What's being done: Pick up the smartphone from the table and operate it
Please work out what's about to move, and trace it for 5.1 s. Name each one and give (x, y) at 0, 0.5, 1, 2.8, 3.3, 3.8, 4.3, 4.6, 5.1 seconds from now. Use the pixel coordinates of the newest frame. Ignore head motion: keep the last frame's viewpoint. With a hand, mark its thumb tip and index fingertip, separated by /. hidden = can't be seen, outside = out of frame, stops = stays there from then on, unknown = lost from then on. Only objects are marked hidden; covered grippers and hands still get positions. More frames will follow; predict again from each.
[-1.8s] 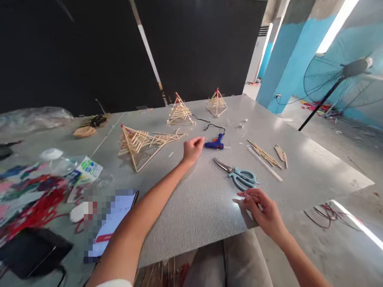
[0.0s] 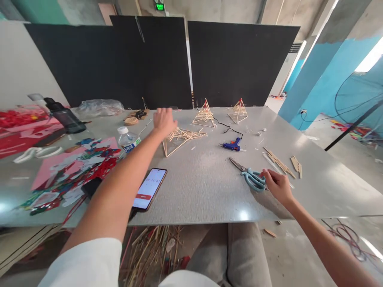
wooden stick pyramid: (172, 139) (158, 127) (150, 131) stops
left hand: (177, 123)/(173, 116) (156, 113)/(148, 114) (182, 122)/(179, 120) (206, 128)/(207, 127) (194, 129)/(190, 127) unknown
right hand: (263, 169)/(260, 180) (261, 176)/(257, 186) (260, 179)/(256, 188) (255, 181)/(261, 192) (255, 181)/(262, 193) (254, 181)/(262, 192) (254, 181)/(261, 193) (255, 182)/(260, 193) (258, 181)/(259, 188)

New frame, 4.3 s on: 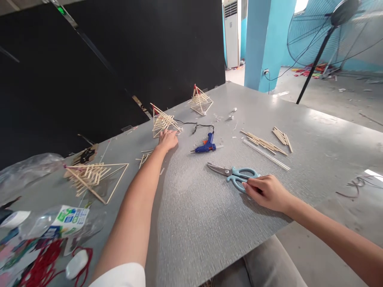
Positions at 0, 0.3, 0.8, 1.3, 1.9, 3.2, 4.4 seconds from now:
left hand: (176, 137)/(178, 133) (172, 128)/(166, 142) unknown
right hand: (245, 185)/(258, 196) (245, 185)/(257, 195) (249, 182)/(253, 186) (248, 173)/(252, 177) (245, 172)/(249, 167) (245, 168)/(249, 163) (244, 168)/(251, 167)

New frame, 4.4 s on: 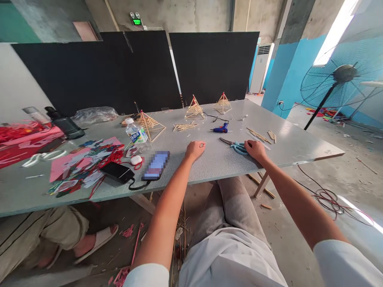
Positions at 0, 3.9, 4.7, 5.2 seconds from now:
right hand: (242, 144)/(246, 146) (235, 132)/(235, 131) (231, 143)/(234, 141) (232, 142)/(236, 141)

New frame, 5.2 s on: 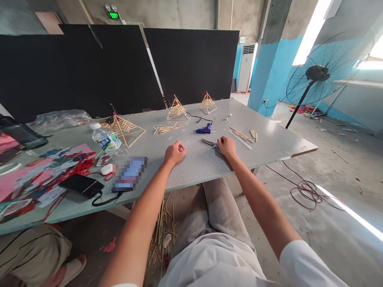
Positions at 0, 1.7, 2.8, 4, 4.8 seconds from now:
black smartphone: (130, 174) (130, 174) (153, 161) (182, 154) (190, 140)
black charging cable: (104, 203) (104, 203) hidden (161, 166) (76, 194)
left hand: (184, 150)/(183, 150) (188, 149)/(182, 152) (163, 158)/(149, 153) (180, 164)/(181, 170) (99, 188)/(102, 194)
right hand: (216, 143)/(219, 142) (218, 142)/(222, 140) (160, 147)/(157, 157) (186, 131)/(177, 138) (207, 108)/(185, 119)

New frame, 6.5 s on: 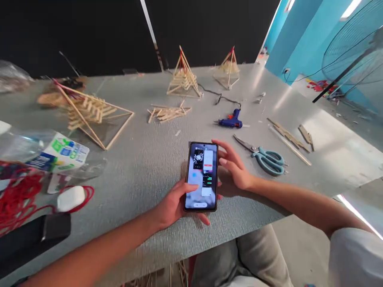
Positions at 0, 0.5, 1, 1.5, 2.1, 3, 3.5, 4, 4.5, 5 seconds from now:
black smartphone: (202, 177) (207, 179) (205, 177) (206, 178) (210, 181) (208, 181) (207, 180) (207, 182) (207, 182) (203, 176)
left hand: (199, 186)/(212, 177) (206, 198)/(213, 182) (200, 203)/(207, 172) (205, 205)/(210, 177) (213, 220)/(215, 181) (207, 209)/(213, 179) (211, 203)/(210, 178) (209, 206)/(209, 180) (204, 206)/(210, 179) (199, 204)/(209, 174)
right hand: (217, 158)/(211, 143) (220, 146)/(219, 150) (217, 158)/(214, 147) (219, 160)/(217, 149) (228, 143)/(219, 147) (223, 154)/(218, 149) (219, 171)/(215, 150) (219, 169)/(216, 151) (221, 166)/(216, 151) (222, 141)/(227, 137)

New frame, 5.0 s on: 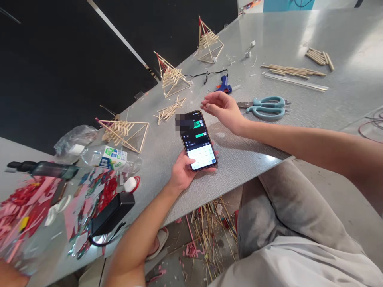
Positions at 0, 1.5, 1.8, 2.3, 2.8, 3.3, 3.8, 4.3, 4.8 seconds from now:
black smartphone: (197, 140) (181, 142) (181, 142) (183, 142) (183, 141) (181, 141) (184, 141) (182, 142) (184, 136)
left hand: (198, 161)/(205, 140) (180, 152)/(187, 134) (177, 148)/(188, 134) (185, 147)/(189, 135) (183, 144)/(189, 136) (177, 144)/(187, 136) (181, 144)/(189, 137) (172, 142)/(187, 135) (192, 155)/(193, 136)
right hand: (202, 105)/(207, 100) (198, 127)/(202, 112) (199, 126)/(202, 112) (200, 125)/(203, 110) (198, 124)/(203, 109) (199, 113)/(209, 104) (198, 114)/(215, 103) (199, 113)/(213, 102) (196, 117)/(204, 113)

